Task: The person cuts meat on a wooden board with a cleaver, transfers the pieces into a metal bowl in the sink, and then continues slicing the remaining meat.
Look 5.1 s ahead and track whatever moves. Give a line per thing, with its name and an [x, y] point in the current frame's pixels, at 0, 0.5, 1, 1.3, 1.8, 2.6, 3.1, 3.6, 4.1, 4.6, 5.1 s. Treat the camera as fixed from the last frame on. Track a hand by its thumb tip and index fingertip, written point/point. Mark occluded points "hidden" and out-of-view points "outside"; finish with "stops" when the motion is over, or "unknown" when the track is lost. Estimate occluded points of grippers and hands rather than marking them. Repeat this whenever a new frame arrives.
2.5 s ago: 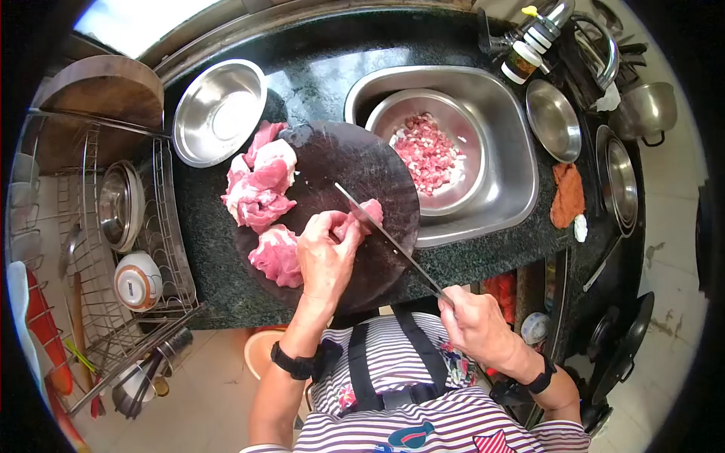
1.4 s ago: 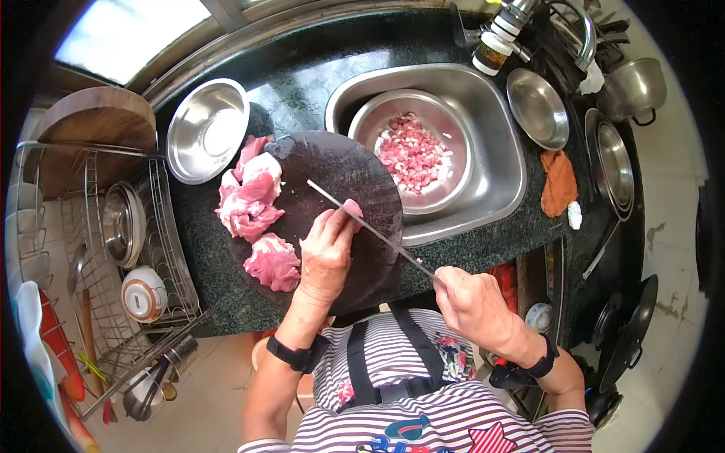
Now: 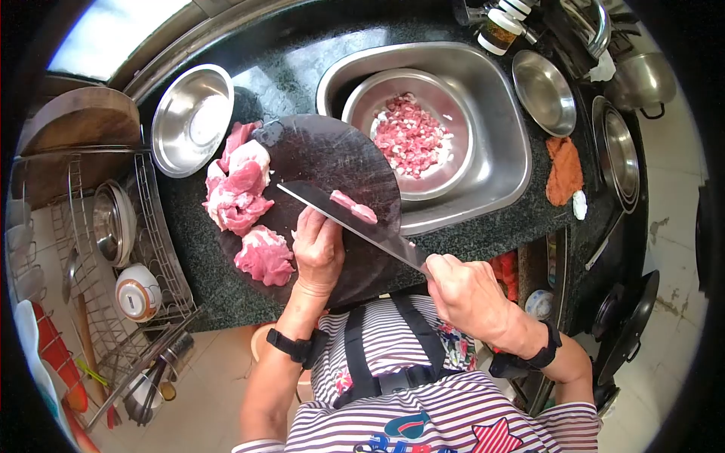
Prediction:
steel cleaver: [353, 224] [320, 186] [334, 204] [338, 218] [313, 213] [330, 170] [330, 223] [352, 242] [321, 242] [327, 216] [325, 160]
lean pink piece of pork: hidden [341, 206] [332, 210] [332, 211] [330, 213] [328, 217] [326, 220] [325, 224] [326, 234] hidden hidden
left hand: [332, 221]/[338, 207] [340, 220]/[342, 210] [335, 221]/[335, 210] [332, 222]/[334, 210] [332, 226]/[331, 211] [328, 236]/[324, 223] [330, 243]/[330, 227] [327, 245]/[329, 232] [328, 243]/[328, 234] [336, 230]/[335, 215] [297, 193]/[334, 180]
right hand: [435, 280]/[434, 273] [387, 240]/[396, 238] [412, 261]/[412, 257] [421, 269]/[420, 263] [396, 265]/[394, 254] [389, 235]/[392, 230] [416, 272]/[416, 267] [434, 281]/[437, 277] [406, 281]/[409, 276] [406, 271]/[412, 267] [389, 234]/[385, 240]

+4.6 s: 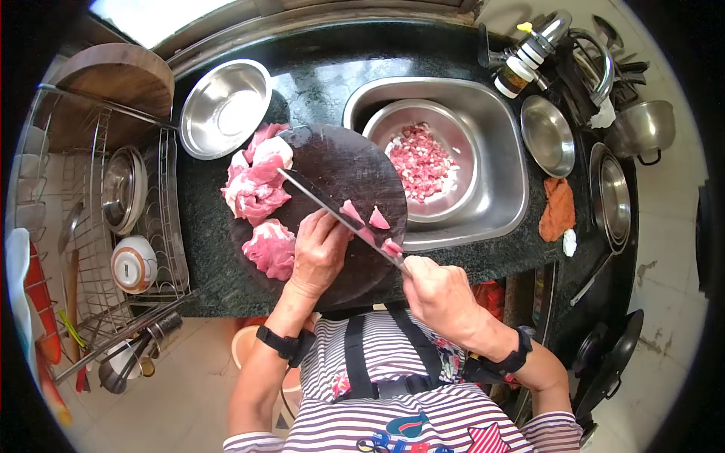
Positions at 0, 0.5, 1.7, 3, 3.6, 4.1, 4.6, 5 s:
steel cleaver: [343, 217] [355, 164] [388, 242] [373, 247] [363, 219] [362, 241] [345, 225] [351, 232]
left hand: [346, 234]/[348, 220] [321, 191]/[356, 186] [350, 231]/[353, 220] [342, 238]/[345, 222] [343, 239]/[344, 222] [340, 240]/[342, 225] stops
right hand: [407, 278]/[413, 274] [401, 237]/[396, 243] [437, 308]/[440, 302] [435, 308]/[433, 298] [412, 278]/[418, 274] [425, 297]/[424, 289] [407, 281]/[411, 279] [417, 288]/[419, 282]

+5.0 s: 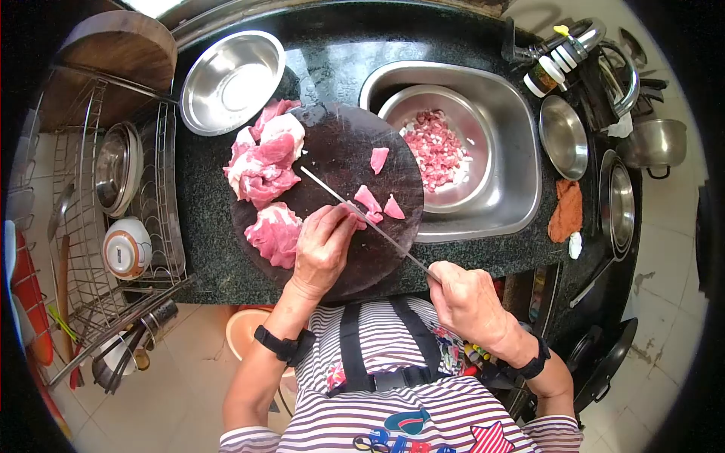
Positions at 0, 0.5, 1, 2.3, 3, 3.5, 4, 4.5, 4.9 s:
steel cleaver: [367, 221] [344, 210] [376, 211] [394, 188] [434, 191] [432, 196] [433, 198] [433, 195] [426, 195]
lean pink piece of pork: [356, 215] [353, 211] [349, 216] [359, 209] [371, 214] [376, 220] [362, 199] [353, 196] [352, 195]
left hand: [349, 231]/[353, 216] [350, 229]/[351, 216] [346, 235]/[348, 221] [351, 222]/[356, 216] [352, 208]/[368, 197] [359, 223]/[370, 201] [357, 205]/[365, 193] [341, 193]/[352, 170] [334, 190]/[338, 176]
right hand: [433, 284]/[436, 278] [411, 268]/[414, 266] [431, 280]/[433, 275] [430, 260]/[428, 266] [470, 251]/[470, 269] [468, 254]/[469, 272] [467, 256]/[468, 274] [467, 255]/[467, 272] [461, 252]/[458, 266]

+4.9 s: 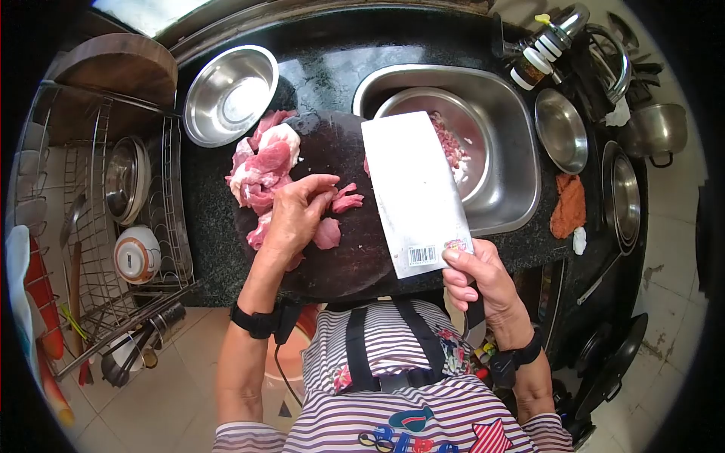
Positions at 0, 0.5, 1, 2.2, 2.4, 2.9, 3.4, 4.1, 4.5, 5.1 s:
steel cleaver: [413, 195] [414, 194] [439, 179] [417, 249] [403, 240] [413, 243] [414, 248] [417, 234] [421, 216] [474, 219]
left hand: [329, 195]/[333, 181] [338, 188]/[340, 175] [342, 194]/[346, 179] [379, 234]/[389, 215] [378, 233]/[389, 216] [374, 235]/[385, 216] [373, 234]/[383, 219] [374, 229]/[378, 217] [359, 226]/[381, 215] [376, 222]/[394, 205]
right hand: [451, 250]/[449, 264] [452, 249]/[451, 264] [474, 238]/[473, 255] [474, 317]/[477, 307] [463, 305]/[466, 298] [466, 309]/[470, 304] [470, 309]/[473, 301] [462, 310]/[465, 307] [454, 279]/[452, 290] [488, 279]/[483, 289]

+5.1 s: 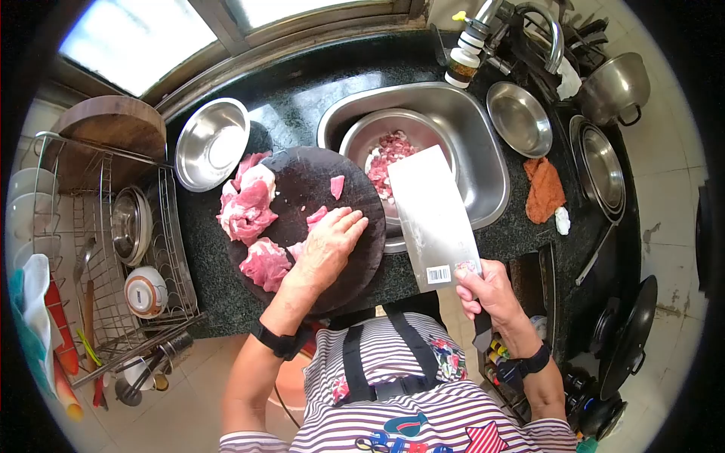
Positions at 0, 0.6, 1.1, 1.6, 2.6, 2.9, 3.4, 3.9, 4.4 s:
steel cleaver: [433, 217] [420, 219] [386, 208] [402, 203] [389, 206] [383, 210] [364, 232] [335, 213] [351, 222]
lean pink piece of pork: [317, 216] [322, 220] [324, 219] [323, 213] [322, 200] [338, 208] [338, 207] [337, 203] [337, 209]
small oblong pork slice: [336, 186] [336, 186] [336, 186] [340, 179] [284, 191] stops
left hand: [348, 238]/[361, 220] [314, 219]/[313, 205] [326, 228]/[325, 208] [334, 186]/[336, 178] [323, 208]/[323, 194] [344, 219]/[340, 201] [340, 220]/[340, 209] [336, 222]/[342, 199] [337, 222]/[336, 214]
right hand: [457, 271]/[456, 282] [448, 273]/[447, 283] [426, 275]/[425, 276] [435, 267]/[433, 274] [424, 271]/[427, 273] [429, 271]/[434, 270] [424, 281]/[427, 275] [401, 268]/[402, 262] [413, 276]/[419, 272]

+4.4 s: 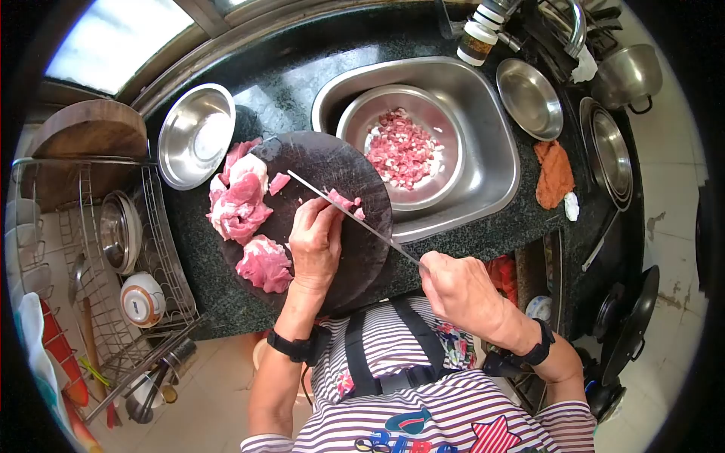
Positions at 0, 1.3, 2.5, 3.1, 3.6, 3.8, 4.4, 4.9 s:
steel cleaver: [356, 217] [353, 213] [345, 218] [333, 192] [334, 210] [336, 216] [343, 215] [337, 219]
left hand: [339, 216]/[337, 207] [334, 215]/[329, 205] [332, 221]/[328, 211] [332, 218]/[329, 212] [325, 225]/[322, 214] stops
right hand: [425, 275]/[431, 271] [417, 270]/[422, 267] [412, 274]/[414, 270] [385, 251]/[394, 252] [400, 267]/[405, 265] [401, 273]/[404, 270] [401, 271]/[409, 271] [402, 279]/[406, 276]

